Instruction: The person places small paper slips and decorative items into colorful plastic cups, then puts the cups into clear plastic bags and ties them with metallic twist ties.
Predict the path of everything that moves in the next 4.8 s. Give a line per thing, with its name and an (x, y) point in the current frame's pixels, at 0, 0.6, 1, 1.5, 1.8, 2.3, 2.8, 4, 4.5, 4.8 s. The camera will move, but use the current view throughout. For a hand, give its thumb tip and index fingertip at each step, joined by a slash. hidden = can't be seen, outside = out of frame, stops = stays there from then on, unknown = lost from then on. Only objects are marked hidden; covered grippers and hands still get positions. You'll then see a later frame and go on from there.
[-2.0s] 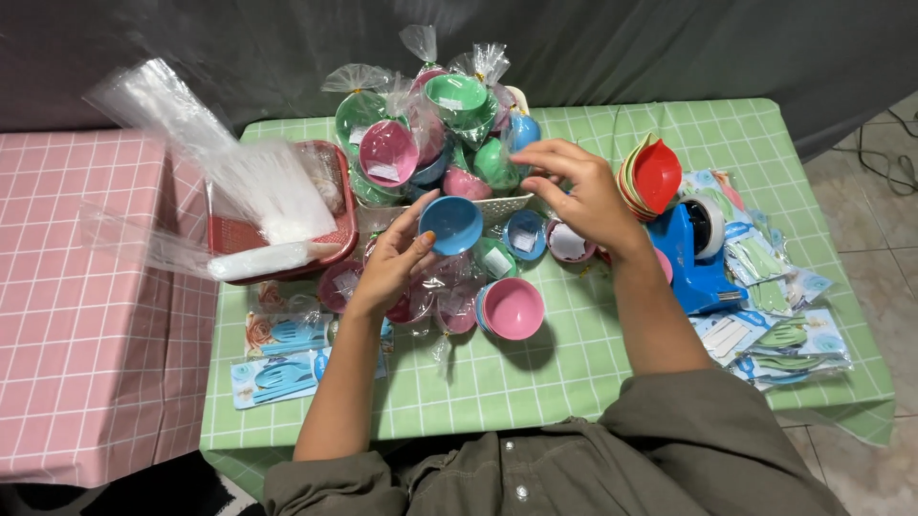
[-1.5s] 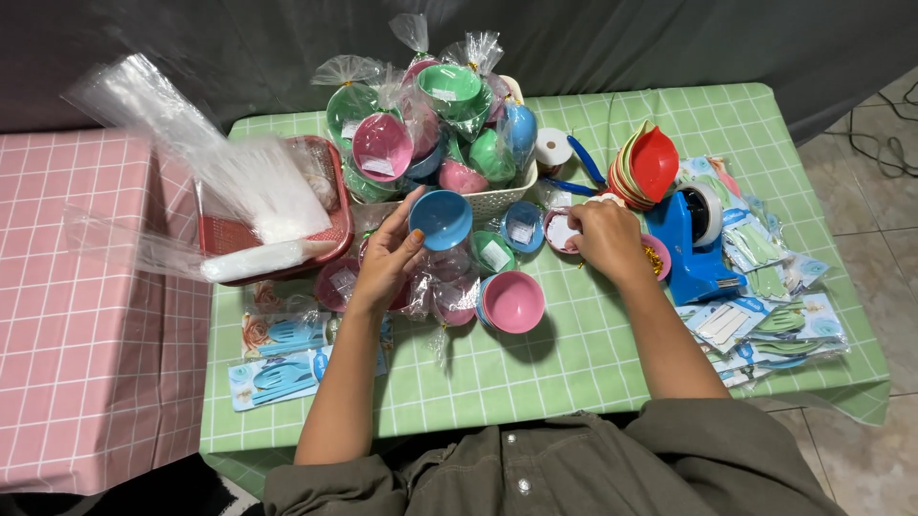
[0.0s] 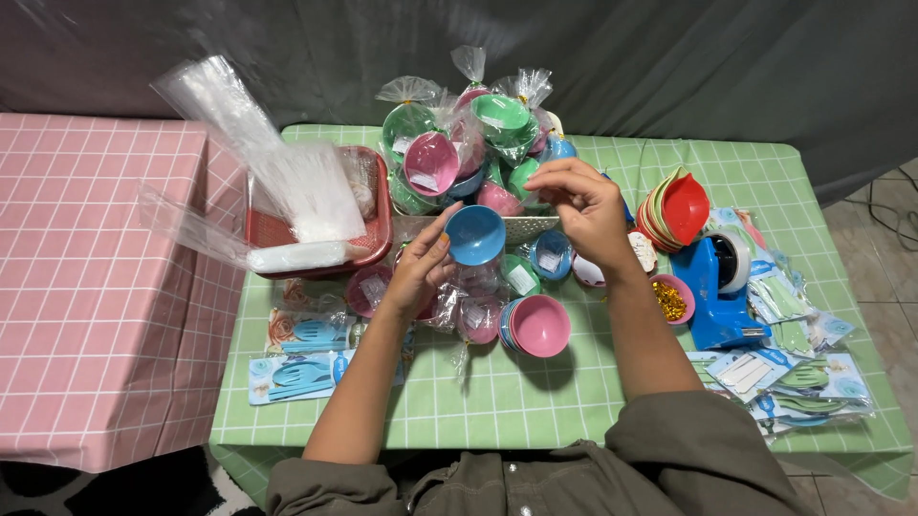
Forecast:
small blue plastic cup: (475, 235) (475, 234) (475, 234) (472, 234) (468, 247) (461, 261) (450, 269) (460, 228) (493, 206) (500, 211)
clear plastic bag: (476, 254) (476, 249) (476, 248) (472, 253) (467, 259) (462, 264) (451, 262) (460, 209) (489, 188) (497, 193)
small white paper slip: (534, 191) (475, 203) (478, 215) (472, 238) (468, 247) (465, 264) (450, 271) (457, 228) (488, 209) (496, 214)
left hand: (447, 241)/(451, 213) (457, 237)/(458, 206) (455, 237)/(454, 206) (451, 235)/(452, 201) (445, 234)/(445, 197) (437, 229)/(440, 199) (429, 225)/(431, 219) (446, 196)/(448, 191) (467, 148)/(462, 143) (492, 159)/(482, 147)
right hand: (537, 190)/(524, 188) (477, 183)/(461, 190) (479, 199)/(459, 194) (484, 228)/(463, 201) (483, 243)/(457, 207) (459, 228)/(463, 224) (457, 235)/(461, 228) (494, 173)/(508, 127) (513, 147)/(489, 157) (516, 144)/(492, 163)

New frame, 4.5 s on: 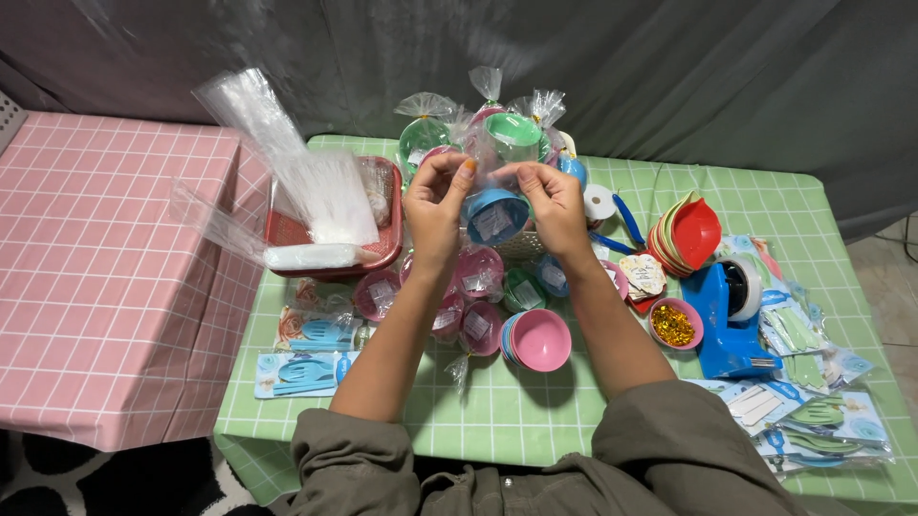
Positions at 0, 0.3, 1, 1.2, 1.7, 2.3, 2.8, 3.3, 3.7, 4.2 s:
small blue plastic cup: (496, 218) (504, 224) (515, 242) (516, 243) (518, 235) (524, 242) (525, 238) (527, 234) (528, 231) (530, 258)
clear plastic bag: (493, 201) (502, 207) (507, 215) (508, 216) (509, 209) (511, 209) (512, 185) (513, 193) (532, 211) (531, 243)
small white paper slip: (492, 221) (500, 227) hidden hidden hidden hidden hidden hidden hidden (532, 269)
left hand: (473, 162)/(470, 157) (499, 174)/(490, 162) (505, 180)/(502, 172) (500, 177)/(498, 172) (502, 182)/(477, 158) (503, 177)/(505, 177) (508, 181)/(505, 169) (515, 184)/(496, 150) (531, 202)/(538, 179) (531, 218)/(541, 229)
right hand: (518, 163)/(495, 172) (523, 160)/(498, 178) (512, 178)/(505, 206) (505, 189)/(501, 208) (513, 178)/(503, 195) (507, 191)/(507, 204) (514, 190)/(511, 201) (510, 194)/(509, 213) (527, 181)/(509, 186) (524, 210)/(509, 214)

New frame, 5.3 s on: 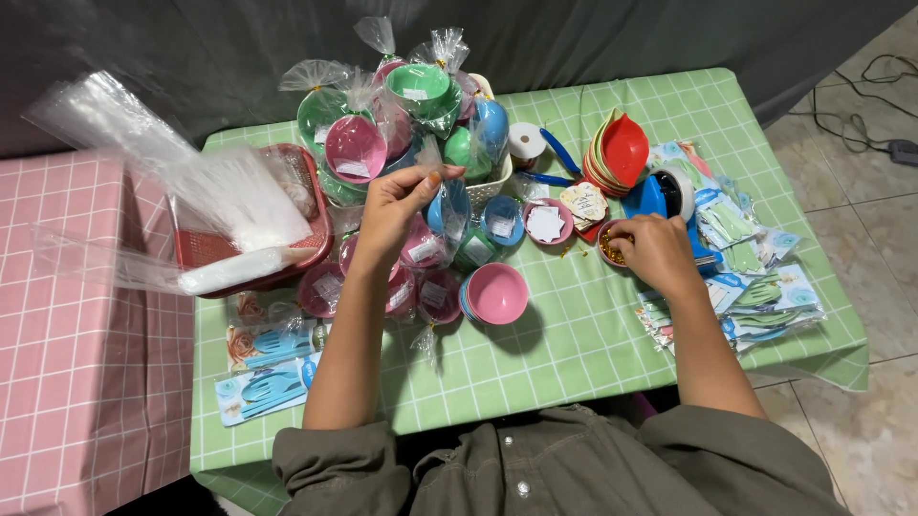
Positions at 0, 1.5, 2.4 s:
small blue plastic cup: (449, 212) (438, 251) (432, 229)
clear plastic bag: (445, 196) (436, 239) (429, 219)
small white paper slip: (453, 225) (442, 261) (440, 237)
gold twist tie: hidden (537, 202) (432, 189)
left hand: (442, 172)/(455, 169) (431, 216)/(443, 213) (400, 204)/(414, 194)
right hand: (615, 242)/(610, 237) (547, 203)/(543, 197) (440, 185)/(437, 185)

